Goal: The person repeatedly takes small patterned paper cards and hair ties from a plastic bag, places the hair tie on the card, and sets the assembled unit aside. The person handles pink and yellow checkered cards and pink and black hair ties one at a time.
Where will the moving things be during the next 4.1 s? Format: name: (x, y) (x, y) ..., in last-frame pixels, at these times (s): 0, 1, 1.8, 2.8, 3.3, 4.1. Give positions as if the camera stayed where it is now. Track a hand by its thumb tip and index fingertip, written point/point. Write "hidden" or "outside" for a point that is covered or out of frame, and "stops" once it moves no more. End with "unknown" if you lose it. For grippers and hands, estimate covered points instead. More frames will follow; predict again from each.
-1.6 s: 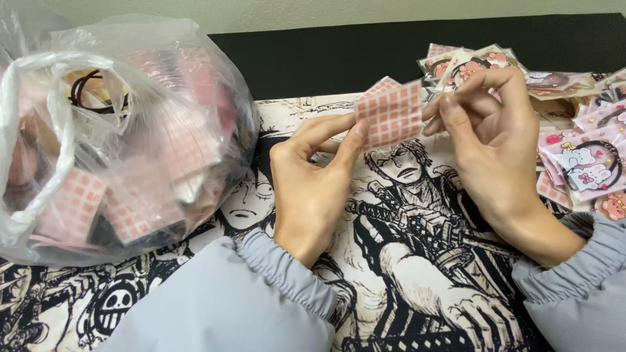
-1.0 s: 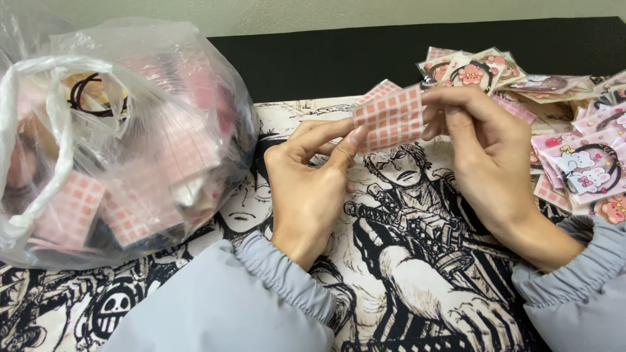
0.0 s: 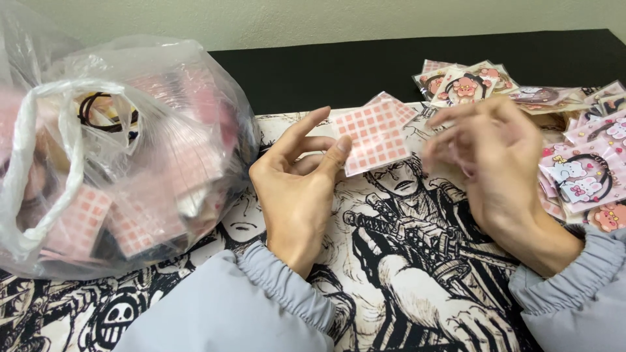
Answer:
pink checkered card in clear sleeve: (372, 138) (364, 200) (365, 199) (376, 179) (384, 177) (394, 198)
pink hair tie: (462, 159) (426, 179) (424, 175) (443, 157) (450, 149) (398, 187)
left hand: (350, 139)/(328, 109) (322, 129)/(307, 105) (367, 149)/(358, 132) (363, 148)/(358, 130) (359, 145)/(362, 128) (387, 173)/(389, 155)
right hand: (460, 132)/(467, 126) (389, 190)/(375, 195) (384, 188)/(377, 201) (401, 148)/(387, 157) (404, 147)/(396, 139) (407, 146)/(406, 149)

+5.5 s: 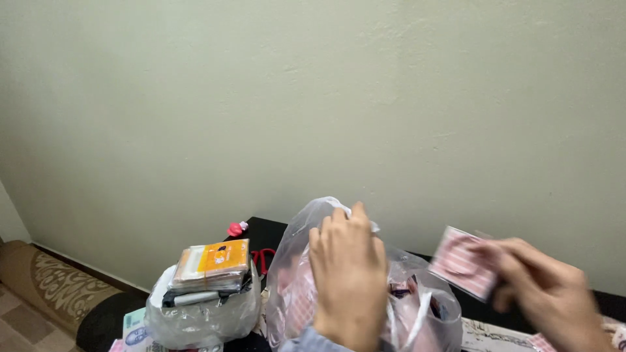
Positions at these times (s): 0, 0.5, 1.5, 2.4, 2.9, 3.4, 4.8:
pink checkered card in clear sleeve: (467, 263) (357, 265) hidden hidden hidden hidden hidden
translucent plastic bag of cards: (357, 293) (346, 288) (368, 324) stops
left hand: (376, 238)/(366, 219) (331, 194)/(319, 167) outside outside outside outside outside
right hand: (498, 254)/(476, 253) (372, 263)/(352, 253) outside outside outside outside outside

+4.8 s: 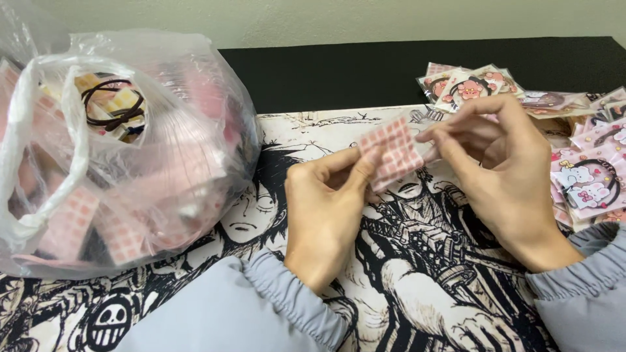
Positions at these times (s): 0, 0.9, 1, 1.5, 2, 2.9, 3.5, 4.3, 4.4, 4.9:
pink checkered card in clear sleeve: (391, 153) (386, 156) (385, 156) (381, 156) (391, 163) (377, 196) (377, 203) (400, 212) (403, 212) (402, 179)
pink hair tie: hidden hidden hidden (455, 179) (456, 167) (443, 184) (444, 185) (425, 194) (423, 196) (405, 180)
left hand: (380, 154)/(379, 140) (373, 157)/(356, 136) (371, 157)/(350, 130) (369, 153)/(342, 123) (381, 158)/(350, 123) (401, 171)/(384, 130) (378, 157)/(367, 143) (409, 182)/(400, 157) (415, 193)/(404, 155) (383, 164)/(391, 127)
right hand: (435, 142)/(449, 123) (417, 160)/(406, 156) (431, 149)/(423, 150) (443, 139)/(428, 140) (412, 161)/(406, 184) (400, 192)/(386, 192) (397, 183)/(389, 206) (384, 218)/(393, 135) (383, 223)/(392, 133) (449, 181)/(438, 179)

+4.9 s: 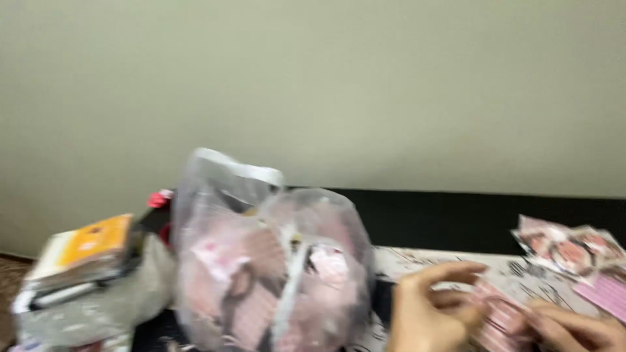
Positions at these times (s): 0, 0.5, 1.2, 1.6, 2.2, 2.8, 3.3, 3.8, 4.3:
pink checkered card in clear sleeve: (501, 318) (434, 201) hidden hidden hidden hidden hidden hidden hidden
pink checkered card with bunny front: hidden hidden hidden hidden (538, 314) (535, 315) (519, 336) (494, 314) (477, 302)
pink hair tie: (505, 319) (446, 202) hidden hidden hidden hidden hidden hidden hidden
translucent plastic bag of cards: (274, 274) (274, 274) (282, 247) (280, 269) stops
left hand: (483, 304)/(488, 271) (363, 184)/(361, 169) (200, 128)/(184, 70) unknown
right hand: (557, 328)/(542, 322) (469, 197)/(450, 200) (437, 208)/(417, 210) (569, 320)/(580, 282) (517, 317)/(518, 274) (507, 332)/(503, 281) (533, 300)/(511, 298) (533, 305)/(512, 294) (527, 323)/(514, 291)

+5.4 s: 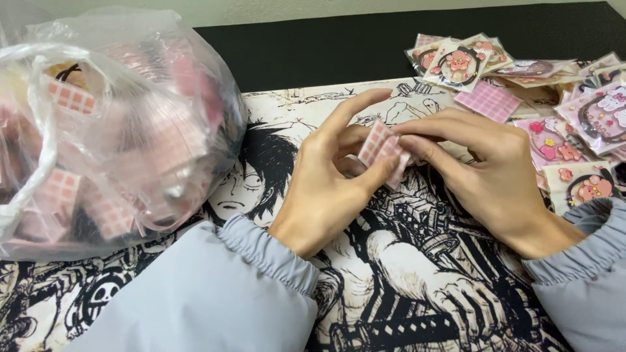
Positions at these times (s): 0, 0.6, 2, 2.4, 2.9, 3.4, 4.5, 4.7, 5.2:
pink checkered card with bunny front: (384, 154) (387, 137) (382, 134) (392, 143) (386, 158) (371, 185) (406, 197) (400, 199) (374, 156)
black hair tie: hidden hidden (450, 150) (453, 148) (447, 155) (434, 170) (432, 169) (420, 168) (373, 127)
left hand: (401, 160)/(390, 90) (375, 140)/(370, 109) (365, 141)/(338, 95) (378, 146)/(349, 95) (373, 137)/(353, 97) (381, 149)/(381, 129) (429, 183)/(417, 148) (413, 178)/(411, 150) (371, 135)/(359, 98)
right hand: (407, 149)/(400, 127) (436, 127)/(429, 119) (443, 119)/(431, 115) (409, 137)/(412, 166) (402, 156)/(403, 176) (390, 179)/(383, 184) (418, 143)/(418, 128) (414, 145)/(414, 133) (403, 154)/(392, 136)

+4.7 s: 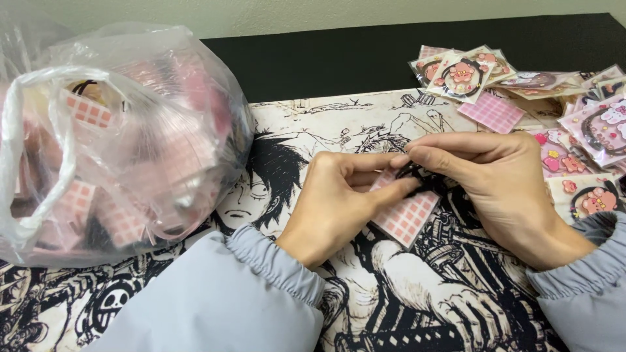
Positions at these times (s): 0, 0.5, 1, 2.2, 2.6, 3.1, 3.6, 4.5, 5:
pink checkered card with bunny front: (403, 207) (378, 164) (429, 151) outside outside hidden hidden hidden hidden
yellow checkered card with flower front: (460, 76) (460, 76) (460, 76) (460, 76) (460, 76) (460, 76) (460, 76) (438, 124) (420, 147)
black hair tie: (423, 177) (376, 137) (412, 126) outside hidden hidden hidden hidden hidden
translucent plastic bag of cards: (115, 150) (115, 150) (115, 150) (140, 118) (109, 131) (120, 133) (118, 157) stops
left hand: (415, 187)/(414, 159) (374, 145)/(362, 108) (381, 117)/(372, 87) outside unknown
right hand: (417, 154)/(417, 142) (405, 163)/(394, 145) (467, 127)/(445, 126) outside outside outside (431, 145)/(431, 118) (425, 160)/(420, 129) (436, 135)/(430, 103)

